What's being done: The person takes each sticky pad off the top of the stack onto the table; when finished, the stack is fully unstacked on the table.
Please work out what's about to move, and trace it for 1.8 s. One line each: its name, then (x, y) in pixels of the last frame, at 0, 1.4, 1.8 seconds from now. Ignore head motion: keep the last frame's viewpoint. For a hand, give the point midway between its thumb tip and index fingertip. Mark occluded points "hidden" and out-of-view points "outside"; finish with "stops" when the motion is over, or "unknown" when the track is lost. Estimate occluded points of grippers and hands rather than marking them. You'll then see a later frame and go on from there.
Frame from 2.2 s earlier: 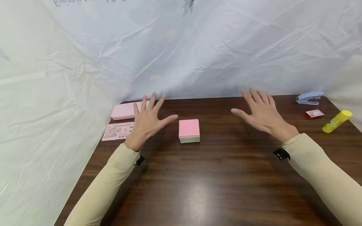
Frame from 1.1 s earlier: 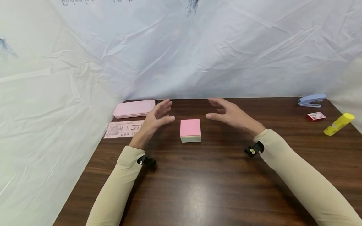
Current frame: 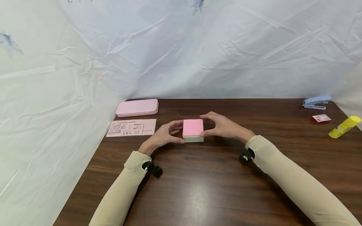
pink sticky note pad: (193, 127) (197, 119) (204, 107)
right hand: (202, 126) (206, 119) (212, 107)

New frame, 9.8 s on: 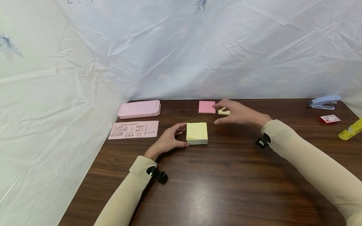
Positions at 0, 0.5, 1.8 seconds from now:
right hand: (216, 115) (207, 126) (208, 128)

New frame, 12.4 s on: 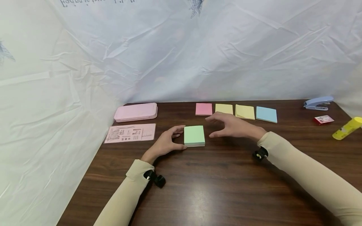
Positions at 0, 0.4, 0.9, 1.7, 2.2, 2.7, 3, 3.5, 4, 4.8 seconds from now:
green sticky note pad: (194, 134) (194, 134) (194, 134) (212, 124) (219, 126) (218, 126) stops
right hand: (210, 128) (204, 134) (202, 134) (222, 124) (228, 125) (225, 126) (226, 126) (225, 127) (218, 126) (203, 135)

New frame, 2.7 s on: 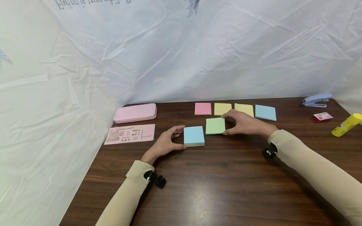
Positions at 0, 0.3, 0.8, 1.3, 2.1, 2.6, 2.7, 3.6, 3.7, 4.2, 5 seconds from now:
blue sticky note pad: (194, 135) (194, 135) (194, 135) (194, 135) (194, 135) (195, 134) (195, 133) (219, 124) (223, 124) (236, 124) (238, 126)
right hand: (224, 125) (225, 125) (224, 126) (217, 125) (202, 135) (202, 134) (203, 133) (228, 125) (232, 124) (246, 124) (248, 127)

